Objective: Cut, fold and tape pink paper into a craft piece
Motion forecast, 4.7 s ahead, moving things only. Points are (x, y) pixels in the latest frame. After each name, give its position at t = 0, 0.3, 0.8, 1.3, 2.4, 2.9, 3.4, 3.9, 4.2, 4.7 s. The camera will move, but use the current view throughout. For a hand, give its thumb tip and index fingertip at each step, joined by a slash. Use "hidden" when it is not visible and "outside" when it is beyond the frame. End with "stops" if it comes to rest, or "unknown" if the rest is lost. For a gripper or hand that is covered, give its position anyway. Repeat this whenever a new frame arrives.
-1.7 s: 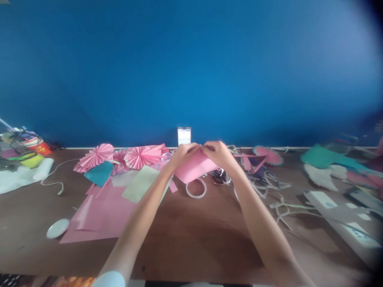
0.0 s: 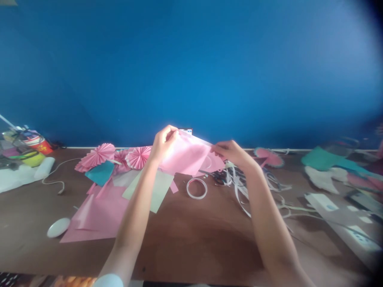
small pink paper sheet: (185, 155) (185, 155) (184, 155) (184, 156) (189, 155) (196, 158) (198, 167) (200, 170) (202, 163) (203, 164)
white tape strip: (197, 139) (197, 139) (198, 139) (195, 139) (193, 138) (199, 143) (202, 149) (202, 148) (203, 145) (199, 141)
left hand: (177, 133)/(179, 135) (178, 134)/(178, 137) (179, 133)/(177, 137) (179, 133)/(177, 137) (172, 133)/(172, 136) (185, 145)/(188, 136) (194, 154)/(201, 148) (196, 157)/(202, 148) (194, 157)/(198, 148) (191, 153)/(195, 145)

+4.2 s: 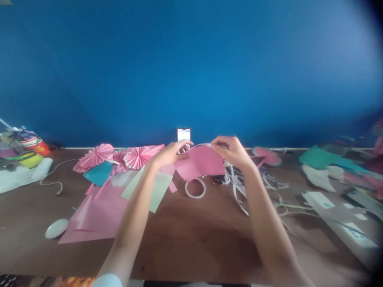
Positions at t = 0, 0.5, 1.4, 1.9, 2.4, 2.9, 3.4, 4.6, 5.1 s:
small pink paper sheet: (199, 162) (200, 163) (199, 163) (195, 159) (200, 166) (195, 147) (195, 153) (190, 131) (193, 144)
white tape strip: (200, 144) (197, 140) (197, 144) (197, 143) (198, 145) (200, 146) (204, 143) (195, 151) (210, 145)
left hand: (191, 156)/(195, 147) (189, 152)/(192, 145) (190, 152)/(194, 142) (189, 149)/(190, 143) (187, 154)/(192, 143) (183, 143)/(188, 134) (184, 151)/(189, 138) (181, 140)/(179, 126) (186, 150)/(190, 135)
right hand: (214, 146)/(211, 150) (213, 142)/(212, 147) (218, 140)/(220, 147) (219, 140)/(221, 146) (221, 140)/(221, 145) (219, 144)/(217, 150) (224, 141)/(221, 146) (208, 158)/(214, 165) (224, 140)/(231, 151)

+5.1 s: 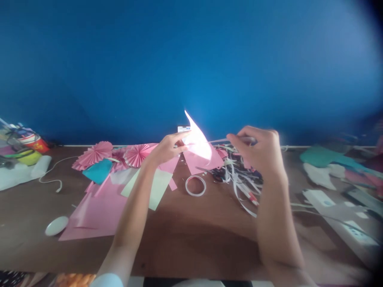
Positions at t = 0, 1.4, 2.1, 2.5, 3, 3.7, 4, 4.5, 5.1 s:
small pink paper sheet: (196, 141) (205, 163) (189, 154) (187, 161) (188, 162) (194, 162) (198, 159) (191, 146) (191, 148)
white tape strip: (214, 142) (210, 147) (208, 139) (206, 136) (209, 136) (214, 135) (216, 127) (205, 129) (201, 133)
left hand: (189, 147)/(193, 132) (188, 155)/(196, 148) (183, 134)/(183, 136) (185, 137)/(185, 136) (190, 142)/(193, 141) (194, 145)/(198, 144) (196, 141)/(198, 139) (181, 129)/(182, 123) (184, 128)/(184, 123)
right hand: (229, 137)/(236, 149) (233, 144)/(236, 147) (227, 141)/(232, 148) (225, 132)/(227, 140) (228, 129)/(229, 141) (237, 126)/(229, 136) (243, 124)/(233, 129) (227, 134)/(233, 140) (220, 141)/(221, 144)

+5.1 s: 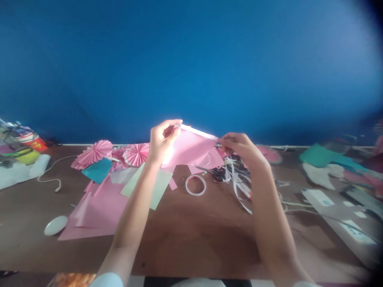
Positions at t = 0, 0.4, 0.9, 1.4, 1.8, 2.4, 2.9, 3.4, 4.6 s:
small pink paper sheet: (189, 147) (187, 147) (187, 147) (185, 146) (184, 146) (189, 149) (203, 152) (197, 165) (200, 165)
white tape strip: (199, 132) (198, 132) (198, 133) (196, 133) (195, 132) (197, 132) (201, 140) (205, 147) (202, 146)
left hand: (182, 127)/(182, 122) (181, 128)/(181, 122) (182, 127)/(182, 122) (181, 127)/(181, 122) (175, 127)/(177, 119) (170, 127)/(180, 125) (202, 150)/(205, 151) (200, 154)/(200, 161) (190, 151)/(188, 159)
right hand: (219, 140)/(220, 143) (217, 140)/(215, 135) (216, 141)/(213, 140) (213, 142)/(212, 142) (214, 140)/(214, 143) (218, 143)/(215, 146) (215, 147)/(210, 149) (217, 144)/(216, 144) (218, 141)/(216, 135)

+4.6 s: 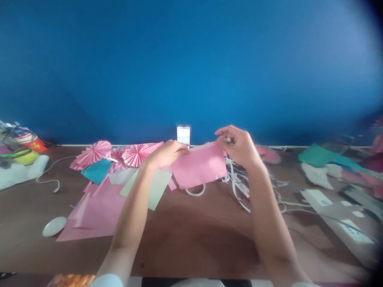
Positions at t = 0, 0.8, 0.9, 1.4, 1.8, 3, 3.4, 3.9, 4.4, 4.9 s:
small pink paper sheet: (199, 165) (203, 159) (202, 160) (205, 153) (201, 162) (193, 167) (194, 165) (199, 168) (197, 171) (194, 168)
left hand: (189, 151)/(187, 159) (185, 153)/(184, 153) (185, 152)/(185, 152) (193, 144)/(193, 146) (198, 145)/(203, 137) (196, 145)/(193, 151) (197, 143)/(198, 151) (199, 143)/(200, 150) (196, 147)/(200, 153) (198, 144)/(201, 148)
right hand: (217, 141)/(215, 135) (224, 139)/(222, 134) (224, 139)/(221, 134) (219, 140)/(216, 128) (207, 144)/(203, 147) (202, 144)/(202, 148) (203, 144)/(202, 147) (204, 143)/(201, 146) (203, 145)/(202, 148) (204, 142)/(199, 144)

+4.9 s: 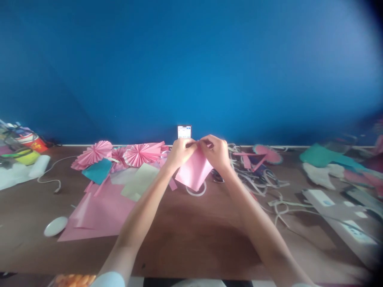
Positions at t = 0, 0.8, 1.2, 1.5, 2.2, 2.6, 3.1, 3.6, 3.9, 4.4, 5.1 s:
small pink paper sheet: (194, 168) (199, 167) (199, 168) (197, 164) (199, 165) (189, 158) (185, 159) (197, 161) (191, 167) (187, 169) (186, 174)
white tape strip: hidden hidden hidden (198, 137) (194, 138) (192, 138) (192, 140) (201, 146) (201, 148) (200, 149) (200, 152)
left hand: (198, 144)/(201, 148) (201, 139)/(201, 147) (198, 138)/(201, 144) (196, 137)/(197, 141) (200, 139)/(198, 145) (180, 131)/(181, 135) (170, 133)/(173, 130) (198, 150)/(199, 154) (198, 150)/(194, 155) (199, 153)/(186, 159) (198, 156)/(182, 161)
right hand: (203, 142)/(199, 144) (206, 140)/(201, 141) (206, 138)/(203, 138) (202, 140)/(200, 137) (200, 142)/(200, 148) (207, 147)/(208, 153) (211, 146)/(210, 152) (207, 149)/(203, 151) (206, 149)/(205, 152) (208, 151)/(209, 157) (208, 154)/(214, 160)

